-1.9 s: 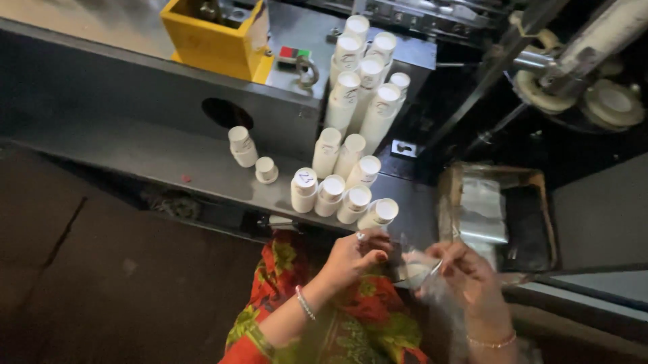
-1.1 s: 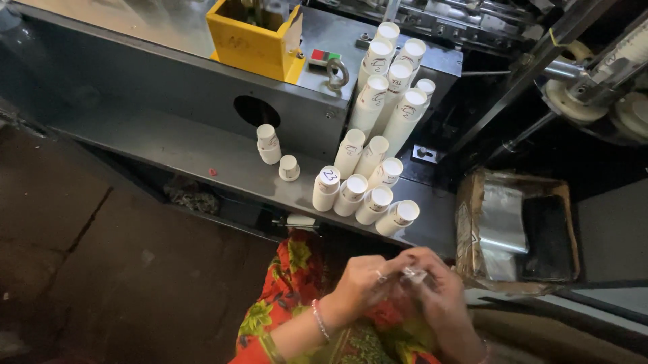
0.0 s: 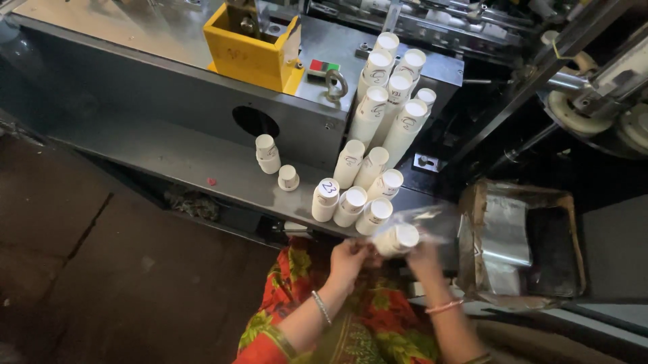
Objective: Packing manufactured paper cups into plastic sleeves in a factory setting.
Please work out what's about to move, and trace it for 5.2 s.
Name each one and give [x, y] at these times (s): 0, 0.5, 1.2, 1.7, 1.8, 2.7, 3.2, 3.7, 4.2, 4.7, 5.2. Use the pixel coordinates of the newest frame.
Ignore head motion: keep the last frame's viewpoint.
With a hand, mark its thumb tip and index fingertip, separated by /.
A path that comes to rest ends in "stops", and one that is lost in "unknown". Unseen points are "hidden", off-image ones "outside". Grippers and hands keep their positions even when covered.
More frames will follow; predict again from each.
short stack of white paper cups: [395, 241] [393, 318] [503, 344] hidden hidden hidden hidden hidden hidden hidden hidden
short stack of white paper cups: [386, 185] [386, 185] [386, 185] [386, 185] [386, 185] [386, 185] [396, 211] [396, 232] stops
clear plastic sleeve: [410, 231] [395, 313] [504, 344] hidden hidden hidden hidden hidden hidden hidden hidden
clear plastic sleeve: hidden hidden hidden hidden [506, 210] [392, 294] [392, 304] [387, 292] [399, 293] [407, 303] [414, 244]
left hand: [369, 247]/[372, 244] [402, 259]/[407, 257] [397, 271]/[400, 267] [398, 273]/[400, 271] [388, 270]/[390, 267] [386, 262]/[378, 265] [382, 283]/[385, 278] [378, 251]/[375, 250] [391, 283]/[404, 270] [397, 292]/[395, 294] [371, 234]/[374, 232]
right hand: [408, 234]/[406, 224] [405, 282]/[403, 277] [548, 340]/[549, 338] [504, 222]/[503, 212] [496, 219]/[496, 215] [408, 232]/[411, 227] [412, 220]/[417, 209] [408, 234]/[410, 224] [403, 286]/[401, 274] [406, 278]/[407, 278] [418, 213]/[417, 212]

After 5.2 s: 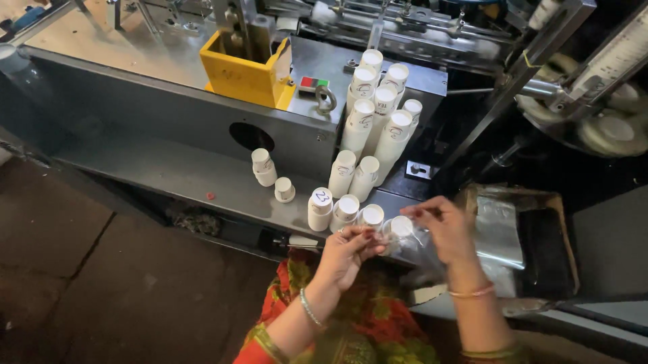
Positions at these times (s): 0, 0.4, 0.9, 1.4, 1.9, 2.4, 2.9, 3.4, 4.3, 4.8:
short stack of white paper cups: [396, 234] [397, 285] [415, 320] outside hidden hidden hidden hidden hidden hidden
short stack of white paper cups: [369, 218] [369, 218] [369, 218] [369, 218] [369, 218] [369, 218] [369, 218] [369, 218] [387, 302] [388, 322]
clear plastic sleeve: [413, 246] [397, 285] [418, 305] outside hidden hidden hidden hidden hidden hidden
clear plastic sleeve: hidden hidden hidden hidden [500, 209] [437, 292] [437, 279] [423, 296] [386, 297] [389, 319]
left hand: [369, 238]/[372, 236] [377, 255]/[379, 251] [411, 305]/[414, 282] [401, 278]/[403, 274] [391, 274]/[392, 272] [413, 269]/[413, 265] [391, 268]/[401, 258] [398, 300]/[394, 297] [373, 242]/[378, 236] [410, 306]/[411, 291]
right hand: [415, 215]/[415, 214] [405, 243]/[404, 237] [443, 252]/[447, 249] [504, 319]/[507, 314] [488, 222]/[490, 218] [458, 293]/[462, 291] [421, 275]/[415, 274] [388, 252]/[392, 257] [387, 260]/[383, 255] [407, 309]/[418, 296]

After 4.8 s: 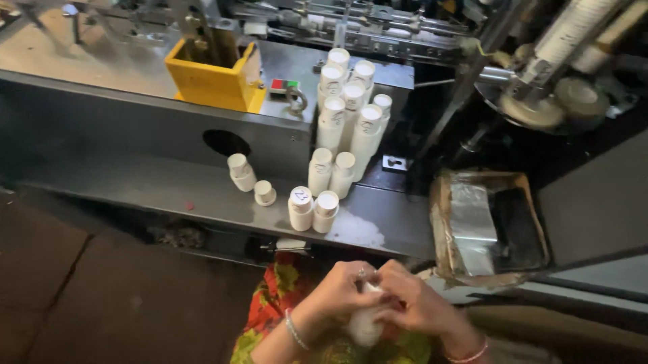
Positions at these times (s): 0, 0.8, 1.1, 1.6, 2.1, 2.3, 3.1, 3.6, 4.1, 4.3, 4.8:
short stack of white paper cups: [342, 174] [342, 174] [342, 174] [342, 174] [342, 174] [342, 174] [342, 174] [342, 174] [342, 174] [349, 223] [355, 282]
clear plastic sleeve: hidden [465, 201] [463, 212] [449, 216] [382, 271] [364, 278] [371, 279] [365, 275] [365, 207] [356, 222] [356, 277]
left hand: [386, 300]/[386, 285] [366, 267]/[366, 266] [377, 269]/[379, 268] [377, 265]/[378, 263] [367, 256]/[366, 253] [349, 254]/[343, 260] [349, 283]/[358, 274] [340, 266]/[343, 260] [331, 225]/[337, 226] [326, 234]/[328, 235] [342, 244]/[345, 240]
right hand: [383, 303]/[393, 289] [465, 209]/[464, 204] [470, 206]/[468, 200] [470, 213]/[466, 208] [394, 257]/[389, 253] [364, 220]/[361, 215] [362, 234]/[366, 218] [396, 264]/[390, 258] [380, 197]/[373, 188] [377, 209]/[371, 199] [366, 254]/[363, 253]

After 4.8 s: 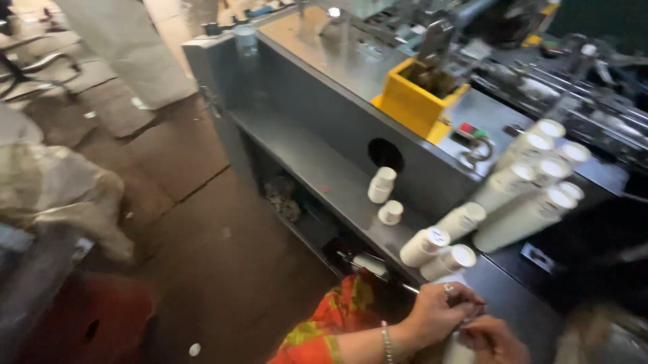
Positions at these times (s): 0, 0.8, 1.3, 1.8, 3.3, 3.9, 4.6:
tall stack of white paper cups: [524, 218] [524, 218] [531, 224] [518, 288] outside [594, 362] [575, 351]
left hand: [472, 306]/[477, 304] [480, 338]/[478, 335] [462, 325]/[460, 325] [455, 324]/[452, 322] [480, 345]/[478, 314] [476, 341]/[471, 309] [471, 332]/[466, 304]
right hand: [476, 332]/[474, 328] outside [535, 217]/[570, 210] [489, 300]/[505, 288] [520, 343]/[542, 325] [531, 336]/[546, 320] [543, 324]/[572, 311]

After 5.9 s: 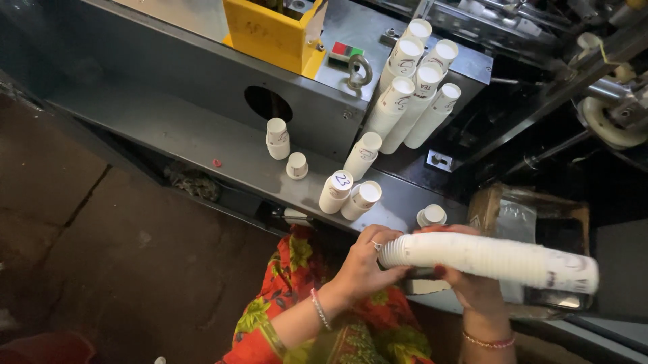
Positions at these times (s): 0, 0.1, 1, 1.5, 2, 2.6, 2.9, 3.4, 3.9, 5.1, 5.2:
tall stack of white paper cups: [486, 258] [502, 257] [465, 206] [422, 216] [398, 214] [403, 216] [415, 202] [379, 171] stops
medium stack of white paper cups: [433, 115] [433, 115] [433, 115] [433, 115] [433, 115] [433, 115] [433, 115] [456, 94] [439, 202] [406, 214] [406, 215]
left hand: [408, 268]/[401, 235] [409, 269]/[401, 238] [383, 248]/[380, 223] [381, 246]/[378, 222] [364, 236]/[363, 234] [386, 231]/[384, 239] [388, 230]/[386, 236] [389, 235]/[385, 235] [397, 245]/[388, 227] [383, 232]/[379, 242] [383, 232]/[382, 245]
right hand: [438, 266]/[444, 231] [452, 265]/[461, 231] [448, 217]/[461, 200] [398, 242]/[406, 219] [382, 233]/[388, 220] [399, 235]/[402, 206] [417, 216]/[416, 193] [449, 92]/[478, 75] [447, 216]/[444, 192] [400, 235]/[408, 216] [399, 234]/[408, 214]

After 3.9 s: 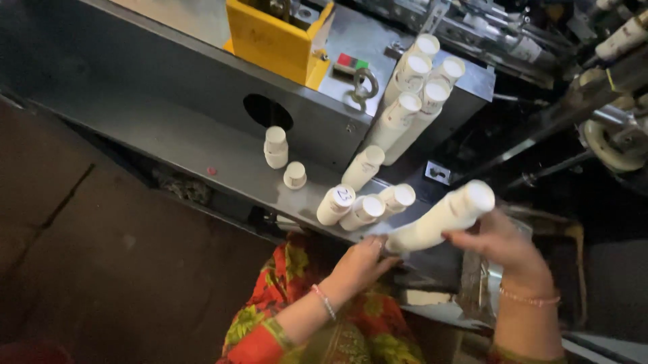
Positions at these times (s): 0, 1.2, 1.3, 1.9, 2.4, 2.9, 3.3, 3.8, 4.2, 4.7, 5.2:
medium stack of white paper cups: [440, 219] [410, 231] [410, 233] [407, 259] [383, 237] [376, 231] stops
small stack of a few paper cups: [438, 234] [438, 234] [438, 234] [438, 234] [438, 234] [439, 239] [436, 229] [284, 151] [272, 141] stops
white paper cup: [295, 175] [295, 175] [295, 175] [295, 175] [295, 175] [295, 175] [295, 175] [295, 175] [295, 175] [279, 207] [287, 208]
left hand: [397, 261]/[388, 242] [383, 248]/[378, 257] [383, 247]/[381, 260] [386, 256]/[374, 257] [378, 226]/[377, 221] [378, 226]/[378, 205] [346, 262]/[342, 256] [305, 255]/[302, 252] [284, 253]/[276, 254] [278, 223]/[282, 220] [288, 221]/[295, 217]
right hand: [448, 234]/[445, 209] [401, 251]/[409, 232] [400, 250]/[409, 231] [400, 274]/[404, 243] [379, 253]/[380, 235] [431, 246]/[433, 230] [431, 229]/[448, 221] [291, 159]/[301, 138] [277, 143]/[279, 132] [280, 204]/[285, 195] [289, 215]/[293, 207]

